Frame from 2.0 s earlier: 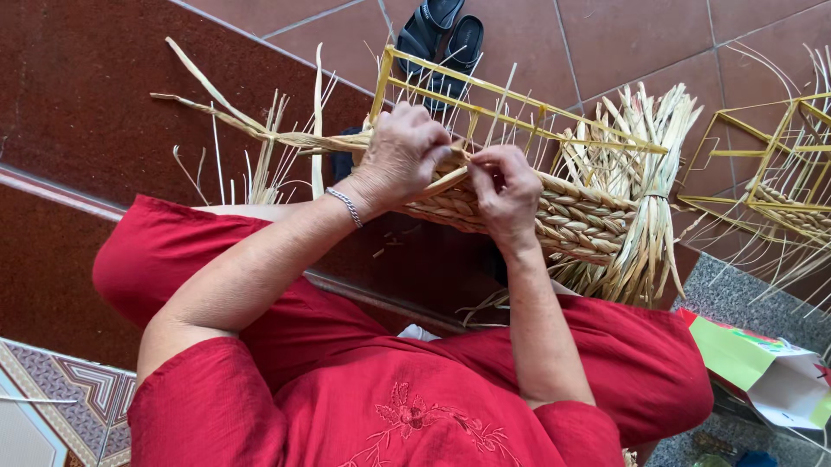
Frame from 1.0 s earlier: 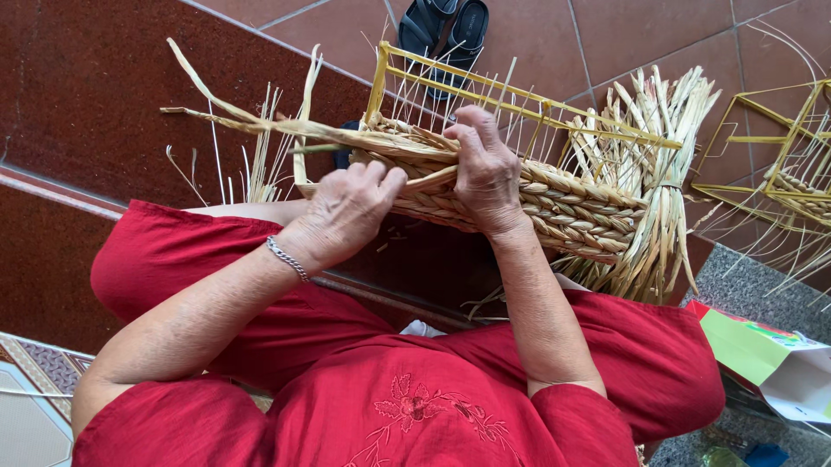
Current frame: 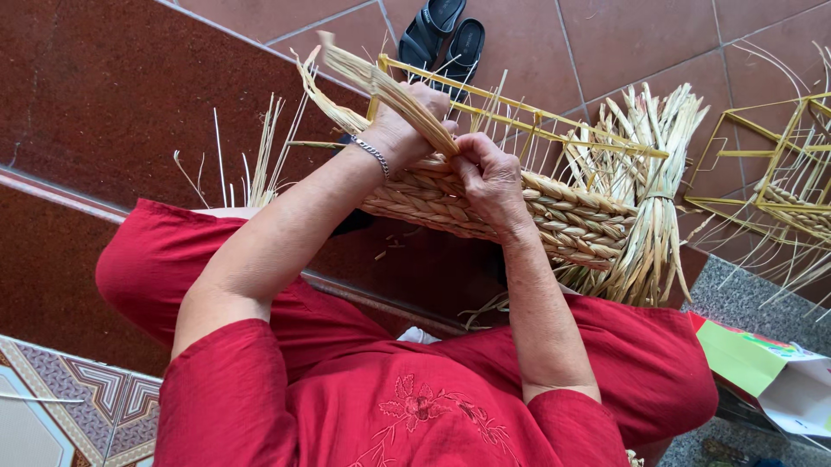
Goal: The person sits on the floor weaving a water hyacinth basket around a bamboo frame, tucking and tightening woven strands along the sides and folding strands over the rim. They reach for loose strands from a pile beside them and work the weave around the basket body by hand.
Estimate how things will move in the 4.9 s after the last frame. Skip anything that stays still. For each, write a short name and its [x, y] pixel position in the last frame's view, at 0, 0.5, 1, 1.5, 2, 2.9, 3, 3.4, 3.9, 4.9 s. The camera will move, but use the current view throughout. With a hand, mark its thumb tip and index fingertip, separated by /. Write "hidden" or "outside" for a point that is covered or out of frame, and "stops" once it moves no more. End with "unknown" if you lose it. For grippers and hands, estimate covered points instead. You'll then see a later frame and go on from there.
left hand: [452, 122]/[436, 119] [429, 192]/[434, 167] [369, 164]/[366, 158] [373, 181]/[369, 159] [382, 147]/[369, 133] [387, 175]/[369, 172] [395, 139]/[386, 138] [408, 103]/[413, 114] [395, 144]/[408, 105] [379, 169]/[378, 165]
right hand: [453, 157]/[451, 149] [437, 152]/[437, 147] [436, 142]/[444, 152] [434, 139]/[458, 116] [429, 173]/[424, 145] [432, 144]/[429, 133] [431, 147]/[429, 134] [432, 149]/[431, 135] [417, 152]/[417, 141] [428, 138]/[431, 142]

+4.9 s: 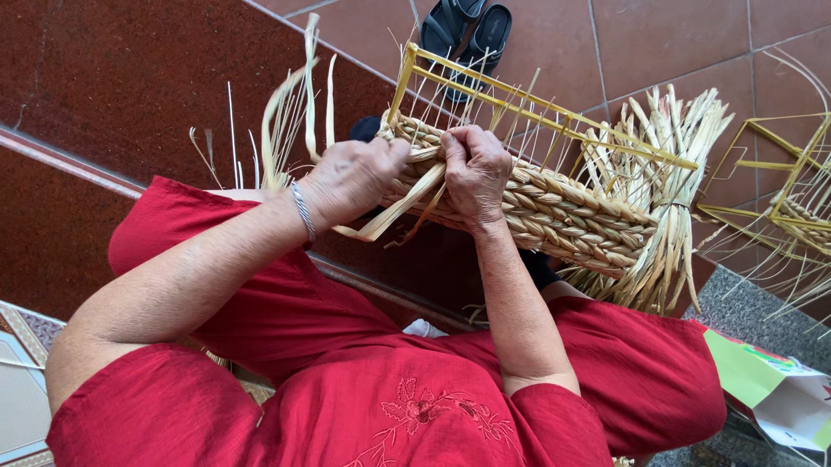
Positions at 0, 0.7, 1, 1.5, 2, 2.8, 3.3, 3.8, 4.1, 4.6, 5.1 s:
woven water hyacinth basket on yellow frame: [526, 187] [527, 189] [523, 183] [526, 187] [522, 188] [525, 188] [524, 185] [526, 180] [524, 179] [519, 177] [521, 170]
left hand: [396, 162]/[395, 157] [408, 176]/[406, 170] [380, 120]/[376, 111] [418, 108]/[412, 112] [360, 97]/[392, 126] [396, 133]/[408, 66] [379, 137]/[348, 141] unknown
right hand: [448, 133]/[451, 137] [438, 125]/[433, 114] [429, 152]/[426, 131] [441, 133]/[435, 123] [432, 127]/[430, 115] [422, 121]/[428, 125] [432, 118]/[435, 124] [432, 109]/[456, 90] [429, 107]/[420, 105] [407, 125]/[407, 100] [413, 82]/[429, 59]

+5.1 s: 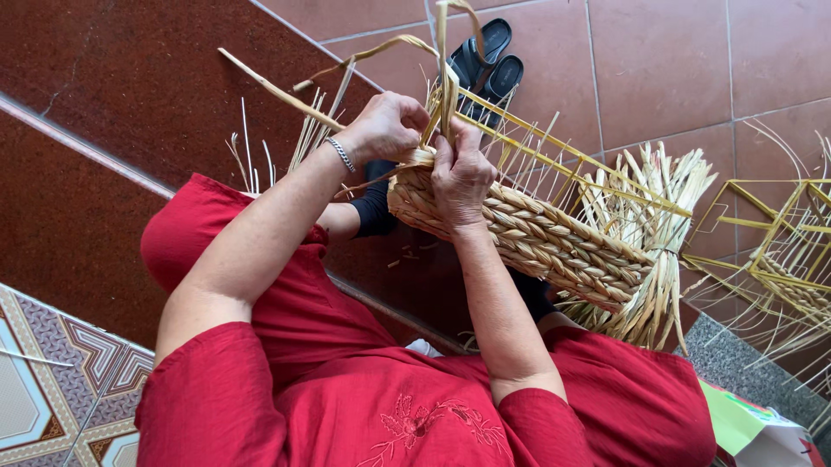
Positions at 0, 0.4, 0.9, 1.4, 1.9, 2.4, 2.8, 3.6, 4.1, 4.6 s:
woven water hyacinth basket on yellow frame: [530, 214] [532, 214] [530, 209] [524, 210] [507, 207] [498, 209] [503, 207] [502, 211] [509, 209] [518, 210]
left hand: [421, 133]/[435, 122] [435, 112]/[446, 99] [438, 109]/[440, 113] [404, 98]/[405, 96] [349, 88]/[359, 102] [292, 79]/[321, 91] [249, 36]/[292, 50] [381, 102]/[387, 113] [377, 103]/[374, 100] [449, 226]/[458, 207]
right hand: [438, 127]/[455, 109] [427, 132]/[431, 114] [419, 129]/[420, 116] [598, 164]/[613, 155] [601, 154]/[601, 167] [594, 155]/[595, 173] [586, 175]/[611, 160] [526, 207]/[526, 210] [522, 186]/[523, 184] [425, 165]/[437, 170]

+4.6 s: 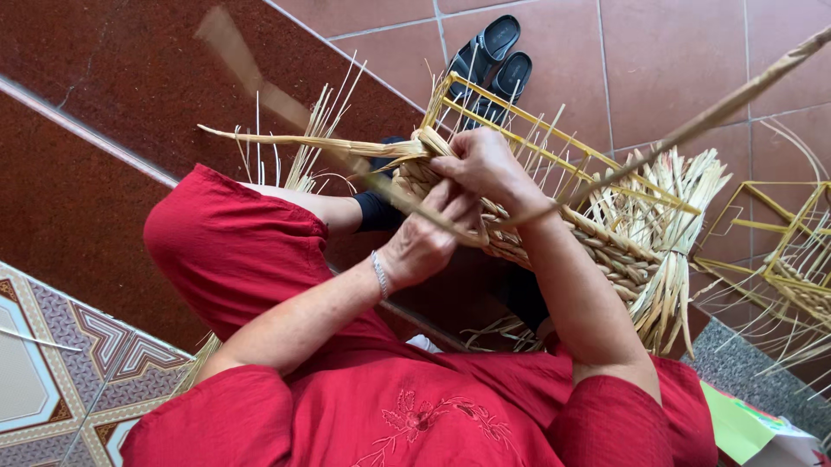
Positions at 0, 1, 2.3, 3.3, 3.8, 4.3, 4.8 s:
left hand: [459, 222]/[469, 203] [431, 141]/[431, 122] [441, 105]/[445, 99] [456, 107]/[452, 86] [453, 107]/[451, 95] [465, 119]/[458, 121] [444, 149]/[472, 128]
right hand: [436, 162]/[449, 167] [458, 156]/[474, 127] [466, 123]/[462, 109] [500, 123]/[478, 108] [658, 249]/[642, 228] [475, 203]/[497, 192] [515, 127]/[517, 111]

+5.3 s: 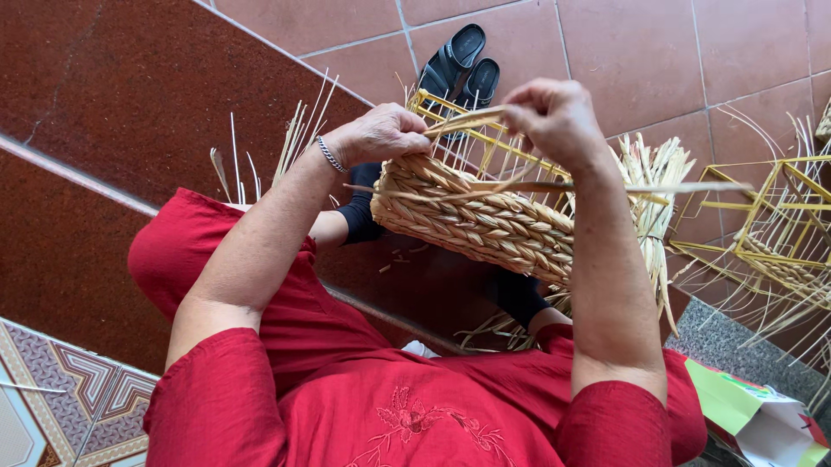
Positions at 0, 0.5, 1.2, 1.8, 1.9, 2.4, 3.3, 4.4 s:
woven water hyacinth basket on yellow frame: [500, 208] [496, 208] [501, 210] [503, 212] [498, 212] [493, 206] [498, 211] [486, 194]
left hand: [430, 146]/[434, 145] [436, 150]/[431, 144] [411, 154]/[407, 154] [433, 135]/[438, 126] [437, 152]/[435, 146] [423, 150]/[440, 147] [428, 169]/[424, 167] [282, 165]/[255, 158]
right hand: [507, 110]/[502, 110] [492, 197]/[497, 200] [427, 162]/[451, 171] [548, 233]/[547, 237] [569, 240]/[582, 234] [435, 198]/[440, 161] [448, 169]/[465, 170] [523, 190]/[532, 187]

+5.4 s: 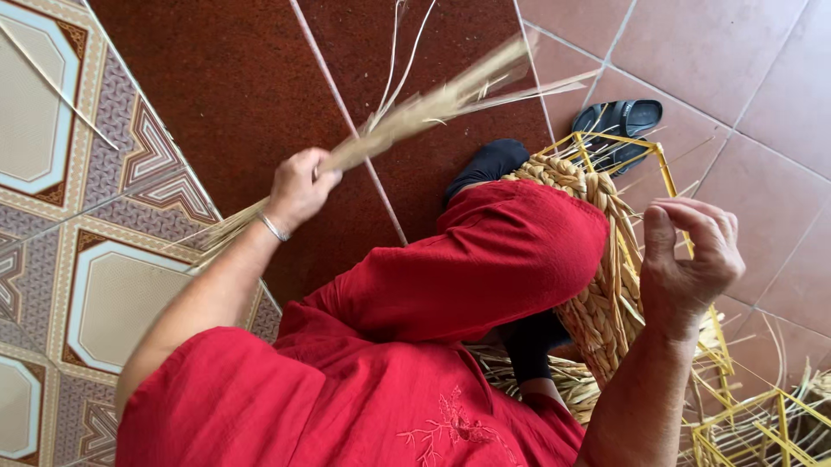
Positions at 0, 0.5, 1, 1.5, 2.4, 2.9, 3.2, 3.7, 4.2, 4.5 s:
woven water hyacinth basket on yellow frame: [604, 266] [604, 266] [604, 266] [604, 266] [604, 266] [594, 290] [578, 292] [572, 288] stops
tied bundle of thin sticks: [344, 156] [437, 113] [490, 137] [489, 141] [414, 118] stops
single thin stick: hidden hidden hidden hidden [613, 207] [618, 152] [601, 154] [620, 187] stops
left hand: [345, 165]/[339, 159] [432, 131]/[424, 124] [473, 141]/[462, 132] [464, 140]/[464, 128] [510, 121]/[520, 95] [597, 181]/[597, 186] [587, 200]/[584, 201] [590, 203]/[586, 200] [560, 216]/[552, 224] [563, 221]/[547, 223]
right hand: [656, 212]/[658, 213] [602, 137]/[613, 124] [618, 122]/[650, 91] [594, 136]/[614, 128] [744, 241]/[755, 249] [588, 267]/[606, 266] [546, 268]/[554, 271] [577, 275]/[587, 267] [571, 274]/[572, 271] [569, 265]/[588, 245]

